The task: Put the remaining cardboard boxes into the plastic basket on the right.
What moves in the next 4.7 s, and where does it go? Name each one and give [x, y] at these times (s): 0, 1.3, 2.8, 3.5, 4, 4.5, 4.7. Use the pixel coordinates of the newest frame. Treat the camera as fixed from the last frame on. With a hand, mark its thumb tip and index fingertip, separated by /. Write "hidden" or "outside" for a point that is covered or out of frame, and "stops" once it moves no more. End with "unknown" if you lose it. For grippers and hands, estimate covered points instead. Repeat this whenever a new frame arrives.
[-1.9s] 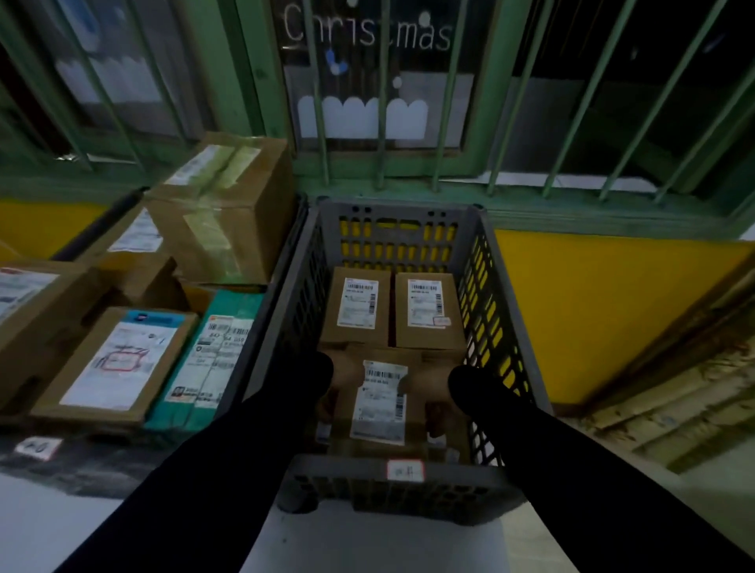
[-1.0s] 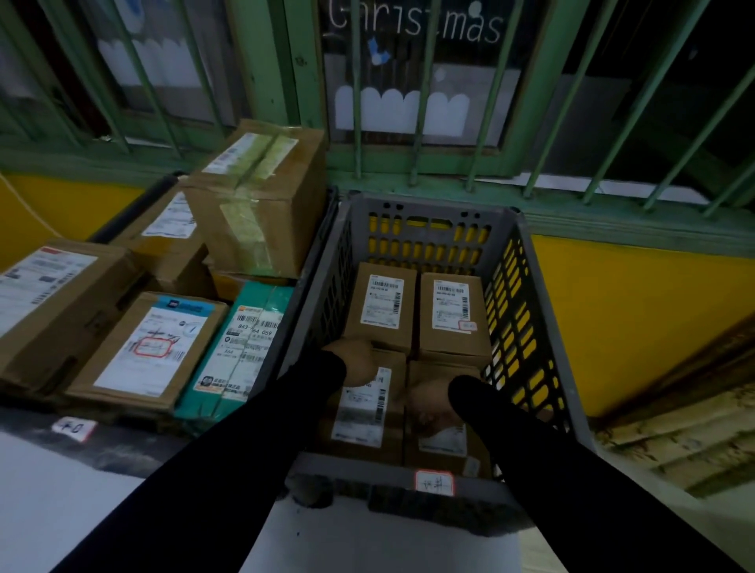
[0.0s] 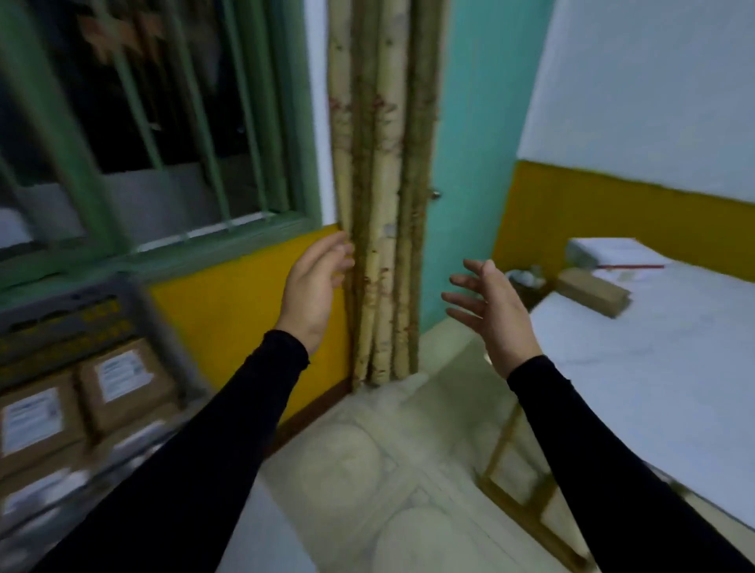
flat brown cardboard box with label: [592, 286] [592, 286] [598, 283] [665, 249] [708, 249] [700, 223] [700, 220]
left hand: [339, 249]/[350, 235] outside [623, 280]/[607, 289] [689, 231]/[698, 234] [736, 200]/[716, 208] [749, 214]/[731, 213] [745, 208]/[725, 207]
right hand: [486, 265]/[462, 266] outside [633, 283]/[617, 284] [692, 250]/[676, 241] [742, 215]/[729, 208] [740, 185]/[717, 192] [740, 183]/[724, 189]

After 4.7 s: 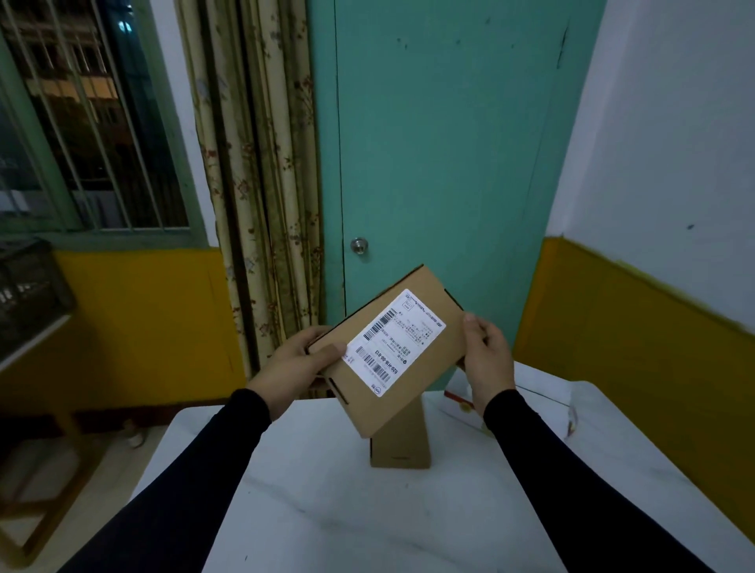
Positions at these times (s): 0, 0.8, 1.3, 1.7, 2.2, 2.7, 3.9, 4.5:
flat brown cardboard box with label: [392, 350] [363, 396] [389, 324] [381, 326] [199, 378] outside outside outside
left hand: [344, 342]/[340, 331] [370, 304]/[372, 279] [348, 310]/[355, 295] [337, 309]/[337, 291] [123, 386]/[110, 362] outside outside outside
right hand: [469, 314]/[462, 317] [391, 355]/[388, 338] [425, 313]/[429, 294] [418, 315]/[422, 294] [248, 355]/[246, 325] outside outside outside

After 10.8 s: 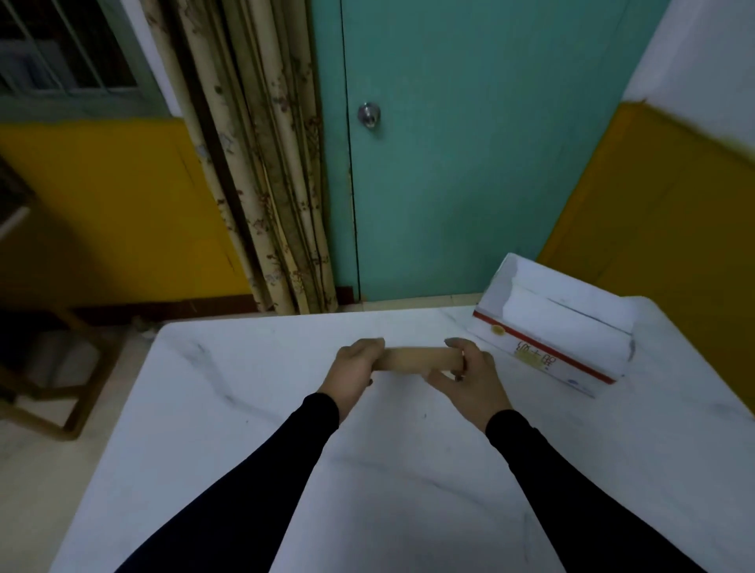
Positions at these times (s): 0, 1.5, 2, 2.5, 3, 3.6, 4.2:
flat brown cardboard box with label: [418, 359] [301, 345] [313, 264] [328, 262] [265, 277] outside outside
left hand: [384, 339]/[390, 347] [195, 239]/[209, 221] [180, 195]/[174, 156] [209, 215]/[205, 165] [120, 234]/[119, 193] outside unknown
right hand: [425, 374]/[441, 346] [397, 257]/[423, 254] [344, 242]/[368, 183] [377, 239]/[389, 199] [317, 244]/[320, 206] outside outside

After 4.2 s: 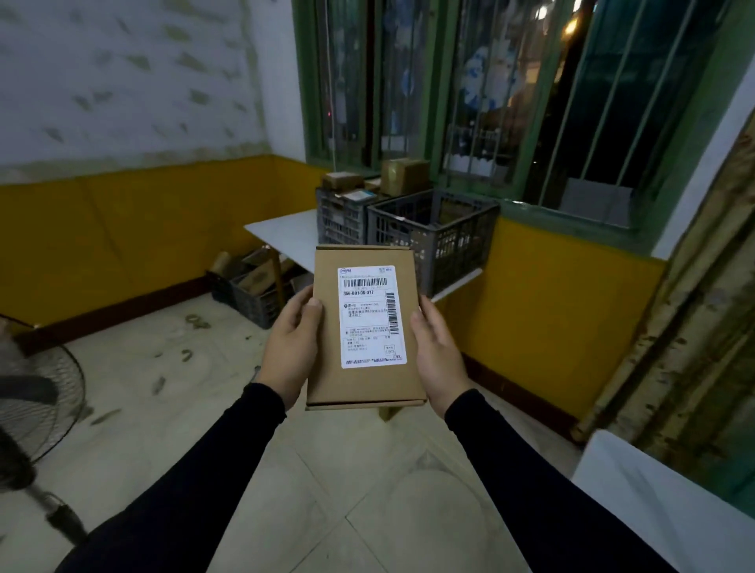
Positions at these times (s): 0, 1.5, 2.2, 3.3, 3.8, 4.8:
flat brown cardboard box with label: [366, 327] [391, 176] [425, 199] [402, 241] [399, 227] [399, 227]
left hand: [317, 297]/[317, 283] [379, 165]/[381, 163] [421, 195]/[426, 197] [409, 235]/[412, 236] [419, 205]/[423, 210] [461, 172]/[473, 173]
right hand: [412, 308]/[412, 290] [410, 175]/[417, 175] [440, 204]/[442, 203] [416, 240]/[420, 239] [414, 243]/[417, 250] [486, 202]/[492, 206]

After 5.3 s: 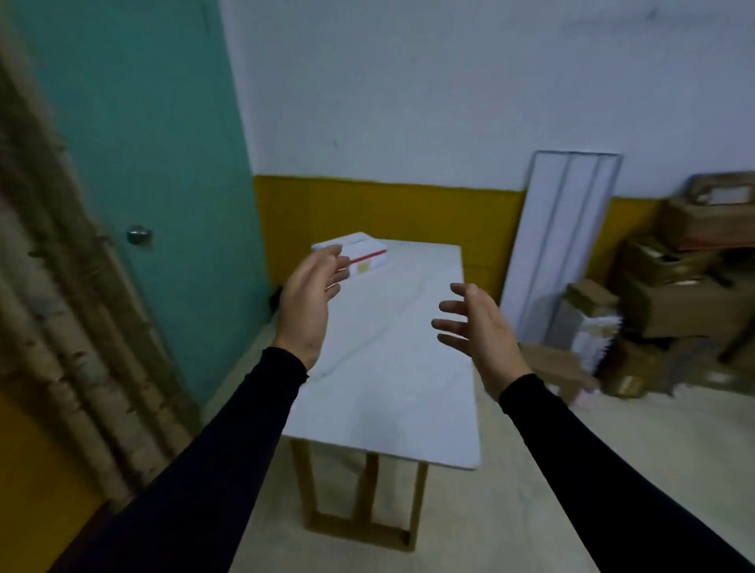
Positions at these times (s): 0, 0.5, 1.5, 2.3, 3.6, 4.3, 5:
white taped carton with red stripe: [354, 253] [354, 253] [354, 253] [354, 252] [374, 230] [390, 220] [366, 172]
left hand: [329, 259]/[348, 250] [488, 222]/[496, 218] [388, 217]/[391, 217] [344, 252]/[332, 264] [353, 207]/[352, 213] [387, 188]/[369, 191] [389, 175]/[363, 178]
right hand: [471, 287]/[449, 286] [586, 247]/[567, 248] [433, 206]/[427, 214] [384, 241]/[383, 248] [396, 186]/[385, 198] [411, 173]/[390, 188] [398, 161]/[378, 175]

